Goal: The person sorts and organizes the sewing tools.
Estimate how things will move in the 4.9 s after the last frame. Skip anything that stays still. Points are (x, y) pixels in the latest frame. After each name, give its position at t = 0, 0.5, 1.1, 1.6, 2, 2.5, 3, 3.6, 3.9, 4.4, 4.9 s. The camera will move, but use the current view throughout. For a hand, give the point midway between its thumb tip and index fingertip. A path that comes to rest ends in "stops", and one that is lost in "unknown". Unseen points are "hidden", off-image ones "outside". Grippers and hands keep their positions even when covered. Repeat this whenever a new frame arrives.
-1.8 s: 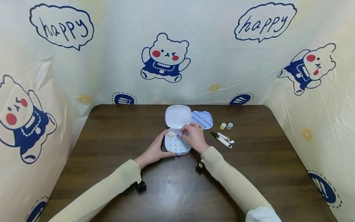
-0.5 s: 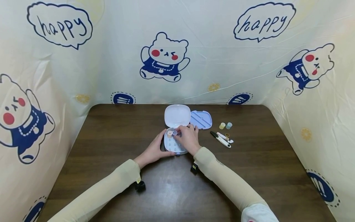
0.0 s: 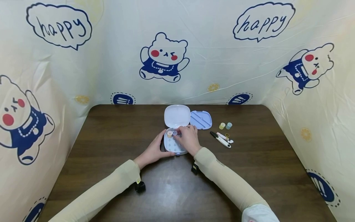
right hand: (169, 135) (173, 134) (184, 133) (197, 130) (210, 131) (224, 129) (227, 127) (225, 126) (224, 125) (225, 126) (227, 128)

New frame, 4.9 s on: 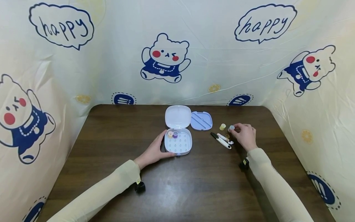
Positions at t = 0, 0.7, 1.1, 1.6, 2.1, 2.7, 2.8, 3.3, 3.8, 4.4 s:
light blue thread spool: (231, 128) (226, 131) (219, 130) (209, 130) (199, 129) (187, 131) (185, 131) (181, 134) stops
right hand: (227, 129) (222, 131) (215, 132) (204, 131) (193, 131) (181, 132) (180, 133) (176, 135) stops

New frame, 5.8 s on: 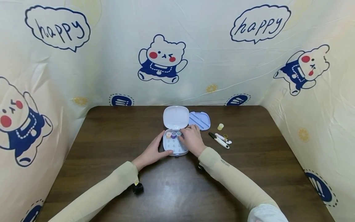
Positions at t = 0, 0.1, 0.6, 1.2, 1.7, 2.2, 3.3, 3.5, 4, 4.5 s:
yellow thread spool: (220, 126) (220, 126) (220, 126) (220, 126) (220, 126) (220, 126) (220, 127) (220, 127) (215, 127) (207, 128)
right hand: (174, 135) (174, 135) (181, 132) (205, 127) (219, 125) (217, 127) (217, 127) (217, 127) (212, 128) (203, 129)

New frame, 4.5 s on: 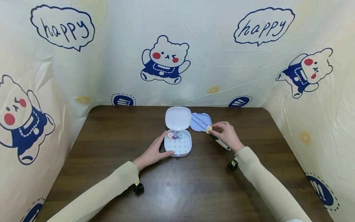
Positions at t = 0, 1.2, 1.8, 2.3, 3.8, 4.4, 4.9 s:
yellow thread spool: (209, 129) (193, 131) (186, 134) stops
right hand: (205, 130) (188, 132) (182, 134) stops

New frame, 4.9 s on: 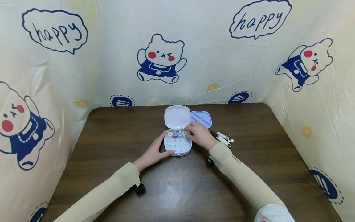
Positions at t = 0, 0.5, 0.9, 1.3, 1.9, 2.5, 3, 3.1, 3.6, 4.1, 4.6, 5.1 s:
lavender divider tray: (201, 119) (201, 119) (201, 119) (201, 119) (201, 119) (200, 120) (201, 120) (201, 120) (202, 119) (204, 125) (202, 131) (191, 138)
right hand: (180, 134) (180, 134) (180, 134) (182, 132) (198, 121) (199, 124) (201, 125) (201, 125) (203, 125) (205, 129) (204, 135) (193, 142)

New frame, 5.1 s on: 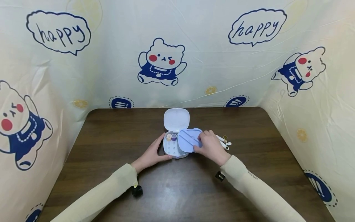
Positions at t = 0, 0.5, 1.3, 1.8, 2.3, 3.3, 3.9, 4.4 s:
lavender divider tray: (190, 140) (179, 142) stops
right hand: (192, 145) (181, 147) (177, 148) (178, 147) (177, 148) (177, 147) (187, 141) (199, 138)

